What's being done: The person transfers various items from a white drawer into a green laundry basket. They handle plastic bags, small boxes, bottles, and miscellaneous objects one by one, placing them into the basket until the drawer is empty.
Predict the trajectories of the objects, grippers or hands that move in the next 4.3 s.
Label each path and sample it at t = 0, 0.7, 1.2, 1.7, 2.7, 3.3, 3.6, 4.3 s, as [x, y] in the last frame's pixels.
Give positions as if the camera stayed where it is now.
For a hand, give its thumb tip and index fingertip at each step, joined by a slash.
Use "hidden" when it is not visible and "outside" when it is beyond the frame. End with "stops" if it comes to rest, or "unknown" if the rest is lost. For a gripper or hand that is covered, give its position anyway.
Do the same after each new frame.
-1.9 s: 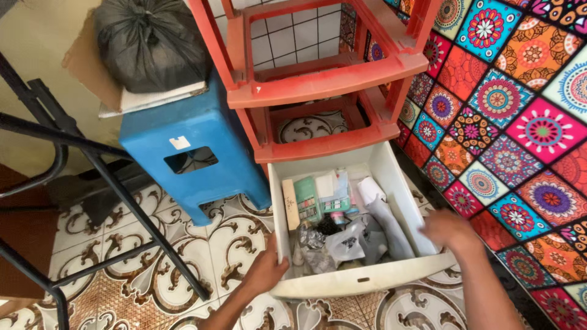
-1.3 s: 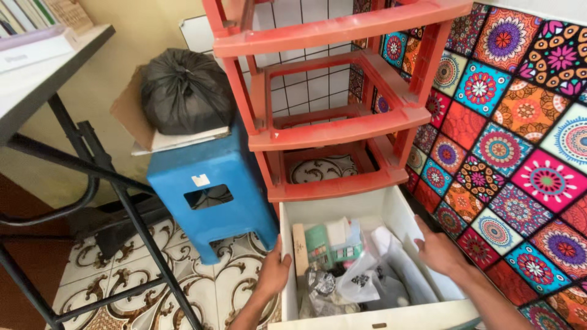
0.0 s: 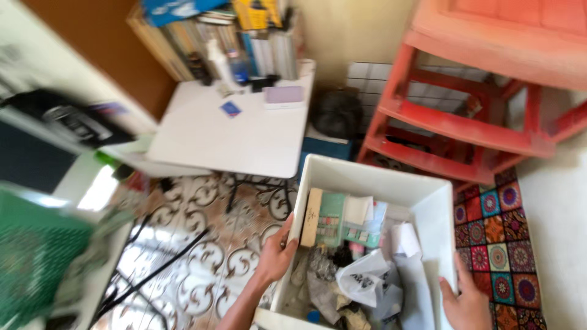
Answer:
white plastic drawer: [367, 248] [252, 197] [202, 160] [203, 156] [200, 146] stops
white plastic bag with black print: [369, 282] [369, 282] [369, 282] [369, 282] [194, 147] [61, 184] outside outside
left hand: [295, 238]/[290, 211] [144, 229]/[128, 205] [103, 194]/[86, 179] [118, 181]/[102, 171] [163, 167]/[132, 160] [71, 222]/[68, 219] outside outside
right hand: [440, 278]/[460, 250] [294, 181]/[300, 149] [218, 124]/[218, 100] [220, 118]/[217, 98] [163, 127]/[164, 124] outside outside outside

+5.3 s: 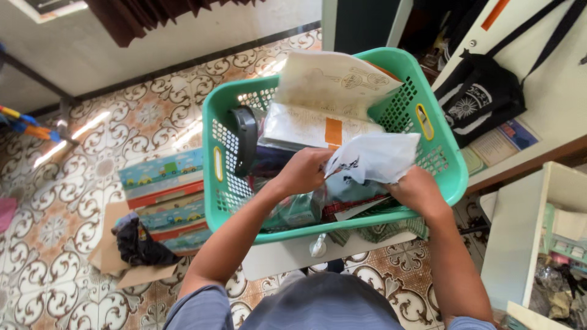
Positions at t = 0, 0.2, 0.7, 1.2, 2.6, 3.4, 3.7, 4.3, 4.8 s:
white plastic bag with black print: [369, 167] [354, 178] [339, 175] [339, 182] stops
frosted grey zip pouch: outside outside outside outside outside outside outside outside [487, 278]
left hand: [337, 172]/[341, 162] [331, 175]/[328, 173] [305, 179]/[299, 159] [323, 220]/[323, 199] [570, 310]/[584, 295] [570, 281]/[573, 254] outside outside/[580, 288] [469, 307]/[468, 279]
right hand: [381, 184]/[383, 168] [376, 192]/[382, 182] [369, 177]/[377, 166] [383, 218]/[400, 202] outside outside outside outside [518, 276]/[503, 261]

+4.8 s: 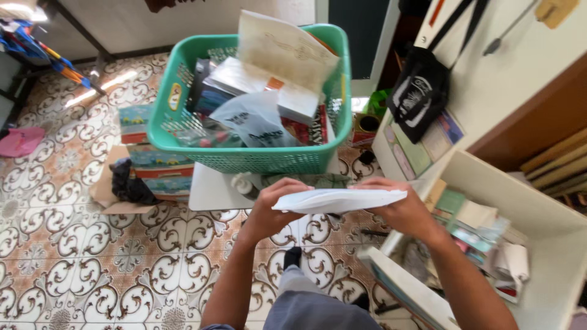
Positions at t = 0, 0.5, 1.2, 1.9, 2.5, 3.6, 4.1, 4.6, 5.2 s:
frosted grey zip pouch: [338, 200] [265, 128] [275, 132] stops
tan cardboard box with window: [435, 194] [435, 194] [435, 194] [435, 194] [429, 180] [485, 187] [422, 179] [268, 137] [194, 119]
left hand: [309, 212]/[310, 188] [246, 137]/[240, 127] [278, 141]/[274, 125] [427, 238]/[457, 227] [397, 212]/[416, 207] [455, 199]/[474, 197] [379, 241]/[403, 196] [282, 160]/[283, 146] [184, 122]/[178, 112]
right hand: [363, 203]/[355, 190] [288, 135]/[289, 130] [314, 145]/[323, 123] [460, 262]/[471, 248] [447, 270]/[446, 268] [495, 231]/[474, 222] [425, 201]/[421, 187] [274, 181]/[275, 136] [206, 128]/[213, 122]

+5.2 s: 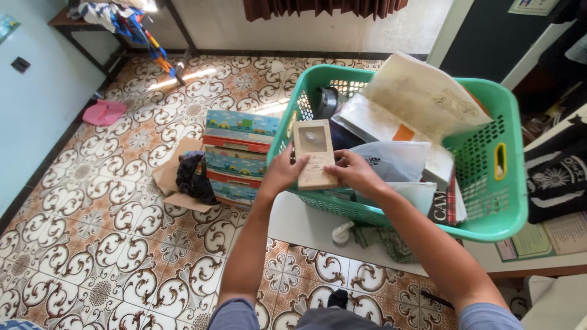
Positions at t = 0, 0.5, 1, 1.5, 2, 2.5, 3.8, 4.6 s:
tan cardboard box with window: [315, 154] [322, 171] [328, 182] [322, 173] stops
left hand: [308, 157]/[298, 142] [311, 156]/[299, 136] [320, 161]/[315, 146] [466, 250]/[478, 217] outside outside outside outside
right hand: [328, 167]/[329, 159] [333, 175]/[325, 156] [335, 181]/[333, 159] [508, 264]/[526, 241] outside outside outside outside

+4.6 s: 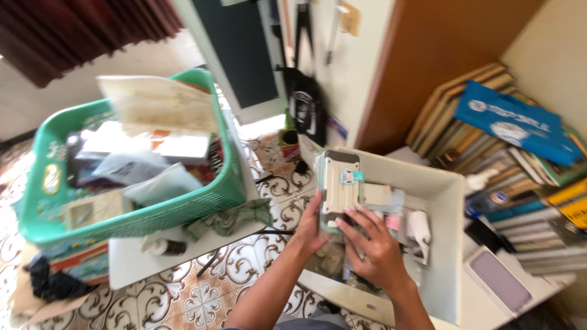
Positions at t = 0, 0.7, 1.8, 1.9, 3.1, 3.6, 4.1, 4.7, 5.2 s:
stack of packaged phone cases: [340, 191] [172, 238] [78, 203] [82, 203] [89, 193] stops
left hand: [318, 191]/[346, 191] [179, 260]/[175, 236] [68, 216]/[61, 204] [72, 217]/[67, 204] [109, 244]/[108, 231] [204, 270]/[207, 261] [279, 274]/[285, 262] [351, 210]/[358, 194] [356, 208]/[369, 175]
right hand: [350, 239]/[340, 221] [184, 257]/[184, 235] [108, 203]/[93, 191] [111, 203]/[97, 192] [143, 252]/[148, 235] [249, 293]/[260, 279] [331, 300]/[343, 287] [363, 222]/[375, 214] [371, 208]/[400, 202]

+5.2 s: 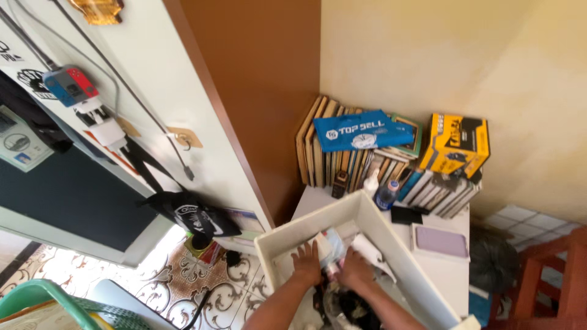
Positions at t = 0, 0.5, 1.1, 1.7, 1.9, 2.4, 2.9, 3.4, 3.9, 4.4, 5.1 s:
white and pink spray bottle: hidden hidden [343, 260] [354, 282] [334, 304] outside outside outside outside outside outside
white and pink spray bottle: hidden hidden [350, 248] [366, 254] [347, 277] outside outside outside outside outside outside
left hand: [322, 279]/[312, 241] [318, 270]/[307, 239] [336, 290]/[314, 255] [376, 307]/[350, 263] [359, 323]/[340, 293] outside outside outside outside outside outside
right hand: [335, 274]/[352, 250] [330, 278]/[351, 235] [346, 279]/[362, 234] [346, 294]/[363, 239] [343, 301]/[342, 262] outside outside outside outside outside outside

